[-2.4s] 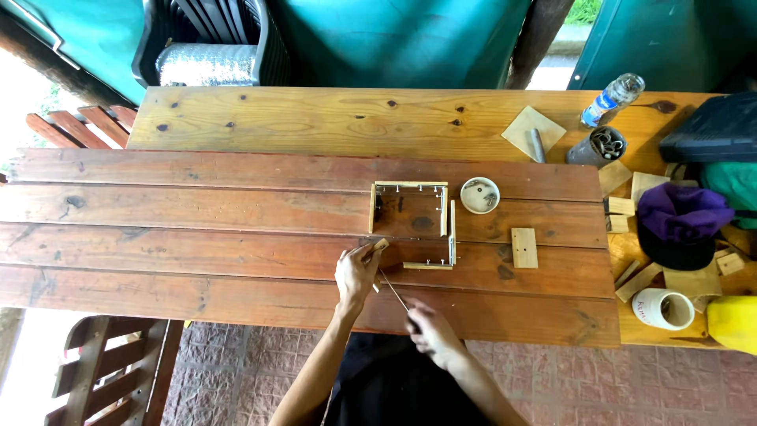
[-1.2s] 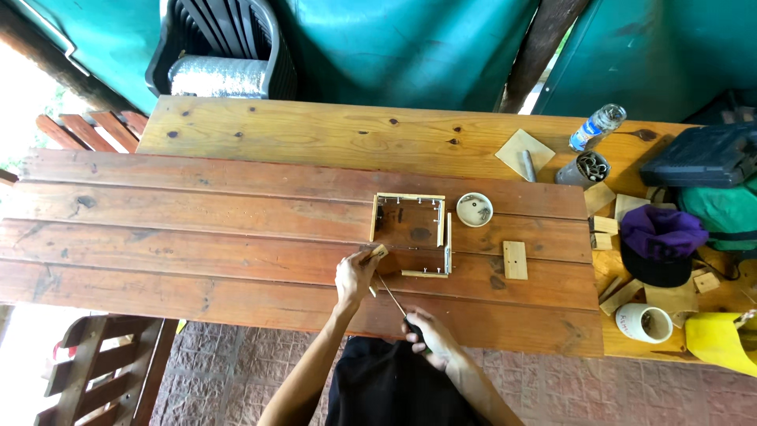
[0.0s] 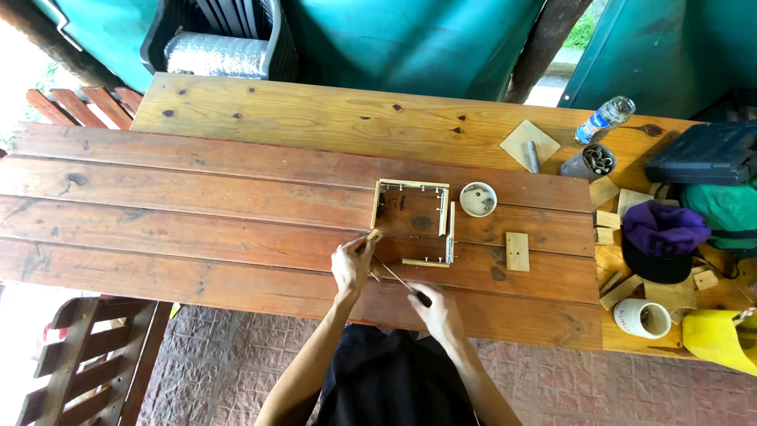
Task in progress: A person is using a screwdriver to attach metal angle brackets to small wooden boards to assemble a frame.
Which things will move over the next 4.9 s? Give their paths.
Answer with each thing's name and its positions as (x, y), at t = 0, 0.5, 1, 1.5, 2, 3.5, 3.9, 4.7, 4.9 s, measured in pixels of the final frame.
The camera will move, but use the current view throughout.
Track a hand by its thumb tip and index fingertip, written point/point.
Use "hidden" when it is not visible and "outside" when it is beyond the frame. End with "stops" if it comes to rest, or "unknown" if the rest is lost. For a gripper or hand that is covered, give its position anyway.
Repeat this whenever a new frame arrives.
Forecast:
screwdriver with black and green handle: (409, 288) (417, 279) (416, 278) (477, 271) (464, 277) stops
right hand: (410, 296)/(409, 285) (414, 289)/(414, 278) (417, 292)/(416, 280) (462, 288)/(472, 282) (441, 271)/(445, 265) (372, 254)/(374, 255) stops

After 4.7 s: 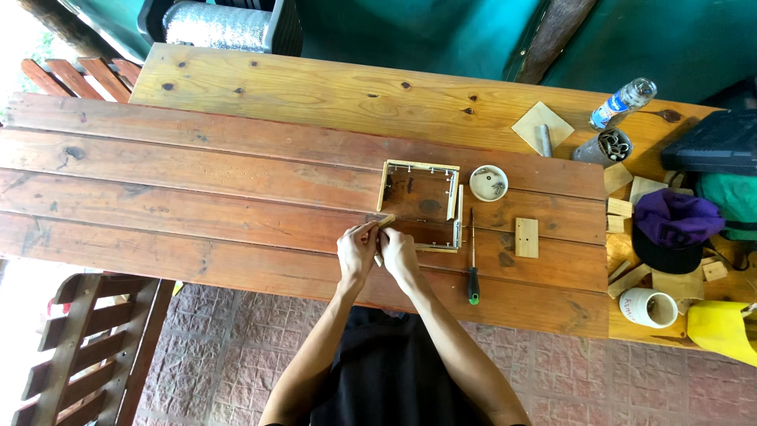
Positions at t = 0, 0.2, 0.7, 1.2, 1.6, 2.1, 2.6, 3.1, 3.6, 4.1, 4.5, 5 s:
small drilled wooden board: (383, 221) (384, 222) (383, 222) (384, 224) (383, 223) (382, 224) (383, 224) (385, 223) (385, 226) (387, 227) (397, 228) (388, 226)
left hand: (375, 229)/(376, 221) (376, 229)/(377, 223) (375, 230)/(376, 225) (374, 232)/(376, 226) (372, 231)/(375, 226) (369, 230)/(372, 224) (372, 228)/(374, 224) (374, 229)/(378, 224) (375, 234)/(380, 225) (380, 235)/(381, 227) (390, 235)/(395, 226) (377, 234)/(379, 224)
right hand: (379, 234)/(376, 236) (381, 233)/(379, 235) (379, 235)/(379, 235) (379, 239)/(378, 237) (374, 242)/(374, 239) (375, 238)/(373, 235) (376, 239)/(373, 237) (379, 239)/(379, 235) (383, 243)/(386, 239) (462, 226)/(463, 225) (485, 191)/(484, 189) (488, 215)/(491, 211)

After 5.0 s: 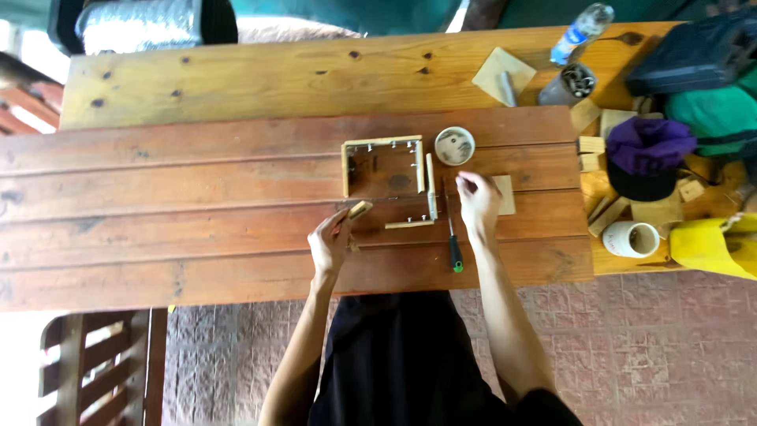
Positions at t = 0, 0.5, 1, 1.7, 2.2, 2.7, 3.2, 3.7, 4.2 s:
small wooden board with metal angle bracket: (352, 245) (355, 243) (369, 245) (369, 246) (370, 246) (367, 245) (380, 248) (375, 246) (359, 242)
small drilled wooden board: (357, 211) (353, 209) (354, 211) (353, 214) (353, 213) (350, 212) (400, 213) (484, 209) (481, 207)
left hand: (347, 220)/(348, 210) (344, 215)/(345, 202) (344, 217)/(344, 207) (343, 218)/(340, 210) (344, 221)/(340, 211) (343, 218)/(340, 208) (376, 237)/(359, 201) (386, 257)/(365, 223) (368, 248)/(354, 210)
right hand: (459, 179)/(461, 174) (447, 238)/(456, 229) (410, 216)/(409, 210) (420, 165)/(420, 160) (450, 152)/(448, 149) (381, 245)/(381, 235) (415, 218)/(419, 209) (486, 220)/(493, 222) (493, 198)/(518, 189)

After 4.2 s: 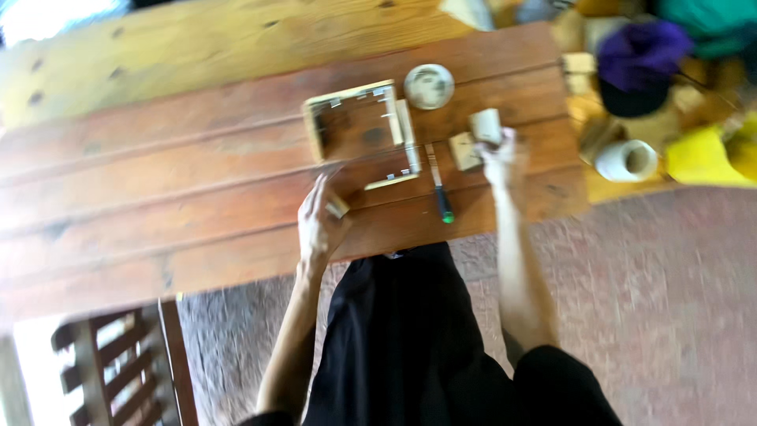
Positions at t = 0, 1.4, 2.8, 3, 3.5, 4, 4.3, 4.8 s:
small wooden board with metal angle bracket: (337, 207) (331, 193) (330, 191) (326, 190) (313, 203) (312, 192) (312, 189) (319, 196)
thin drilled wooden board: (486, 127) (359, 163) (354, 172) (352, 174) (337, 193) (329, 187) stops
left hand: (349, 212)/(328, 173) (343, 213)/(321, 172) (340, 209)/(325, 176) (337, 208)/(321, 176) (312, 206)/(311, 189) (315, 196)/(306, 179) (322, 203)/(303, 175) (332, 212)/(315, 180)
right hand: (476, 142)/(502, 129) (353, 175)/(363, 158) (355, 172)/(361, 162) (355, 173)/(356, 161) (352, 202)/(347, 170) (348, 193)/(339, 180) (351, 198)/(343, 189) (346, 218)/(341, 198)

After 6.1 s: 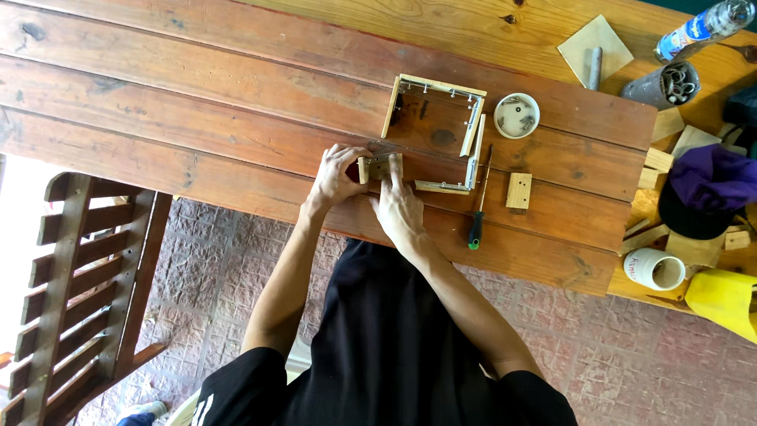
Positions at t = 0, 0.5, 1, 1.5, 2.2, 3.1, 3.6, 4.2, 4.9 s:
right hand: (372, 201)/(384, 184) (371, 200)/(386, 186) (366, 200)/(380, 184) (364, 196)/(381, 182) (369, 196)/(383, 181) (370, 196)/(384, 176) (368, 195)/(383, 178) (494, 170)/(492, 160) (510, 122)/(503, 120)

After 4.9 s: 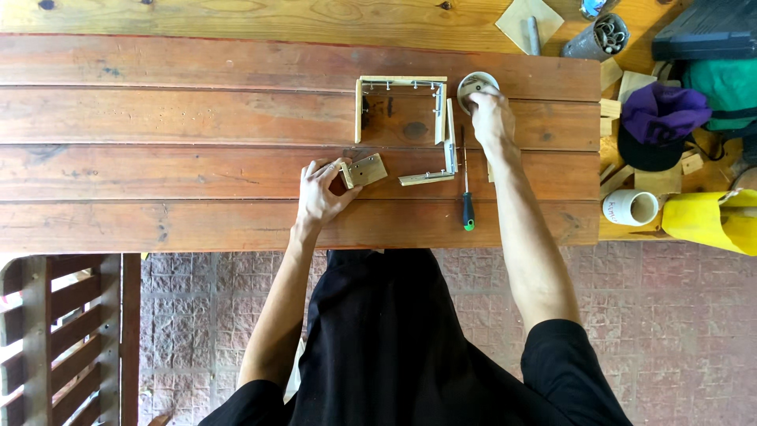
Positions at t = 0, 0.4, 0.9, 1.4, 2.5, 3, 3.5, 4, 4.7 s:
right hand: (472, 104)/(465, 103) (472, 100)/(468, 98) (385, 150)/(382, 144) (360, 163)/(357, 160) (363, 174)/(357, 160) (360, 169)/(358, 163) (363, 173)/(357, 162) (363, 171)/(362, 163) (367, 175)/(363, 164)

